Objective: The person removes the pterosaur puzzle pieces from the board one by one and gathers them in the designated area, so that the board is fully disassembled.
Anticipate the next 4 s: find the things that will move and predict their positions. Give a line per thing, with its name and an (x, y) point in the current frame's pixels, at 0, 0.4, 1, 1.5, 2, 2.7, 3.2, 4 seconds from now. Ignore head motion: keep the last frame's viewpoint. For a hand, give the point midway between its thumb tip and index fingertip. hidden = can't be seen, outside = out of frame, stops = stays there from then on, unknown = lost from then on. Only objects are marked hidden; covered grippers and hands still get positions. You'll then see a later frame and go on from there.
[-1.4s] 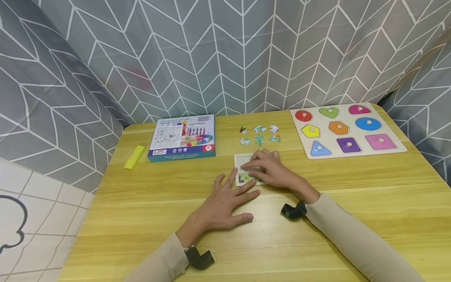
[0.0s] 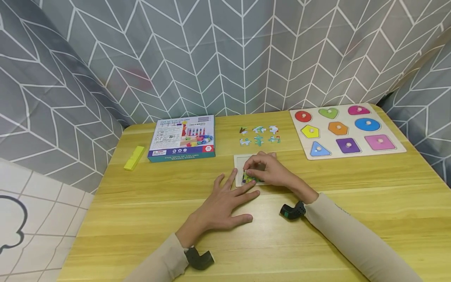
green puzzle corner piece with dark patch: (246, 177) (245, 174) (250, 159) (250, 157) (250, 158) (250, 159) (251, 156) (245, 154)
right hand: (244, 172) (246, 167) (253, 152) (254, 151) (253, 152) (253, 152) (253, 149) (244, 146)

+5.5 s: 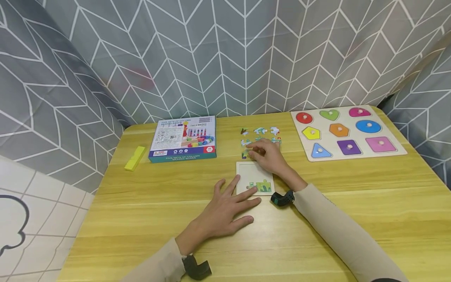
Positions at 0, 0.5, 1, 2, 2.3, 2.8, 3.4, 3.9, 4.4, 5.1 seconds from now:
green and teal puzzle edge piece: (254, 186) (254, 186) (254, 186) (255, 186) (255, 186) (255, 187) (255, 187) (255, 186) (254, 186) (261, 168)
right hand: (245, 150) (251, 162) (258, 181) (256, 188) (256, 187) (256, 186) (256, 187) (256, 186) (256, 185) (263, 164)

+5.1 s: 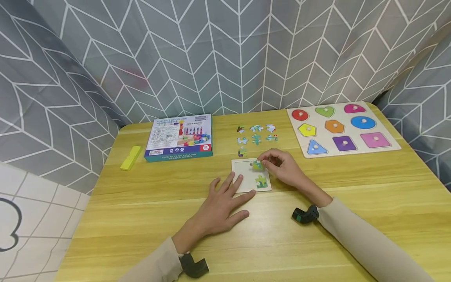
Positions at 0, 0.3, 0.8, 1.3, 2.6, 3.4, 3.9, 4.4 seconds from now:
green and teal puzzle edge piece: (257, 165) (260, 158) (260, 152) stops
right hand: (259, 162) (264, 153) (261, 147) (260, 148) (260, 146) (257, 178) (256, 189) (256, 188)

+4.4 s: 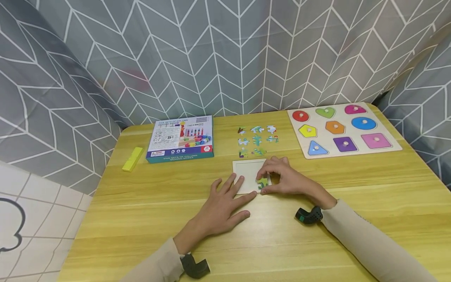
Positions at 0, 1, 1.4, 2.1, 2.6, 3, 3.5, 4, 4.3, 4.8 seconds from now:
green puzzle corner piece with leaves: (263, 183) (264, 174) (269, 165) (279, 152) stops
right hand: (257, 188) (258, 176) (264, 166) (274, 153) stops

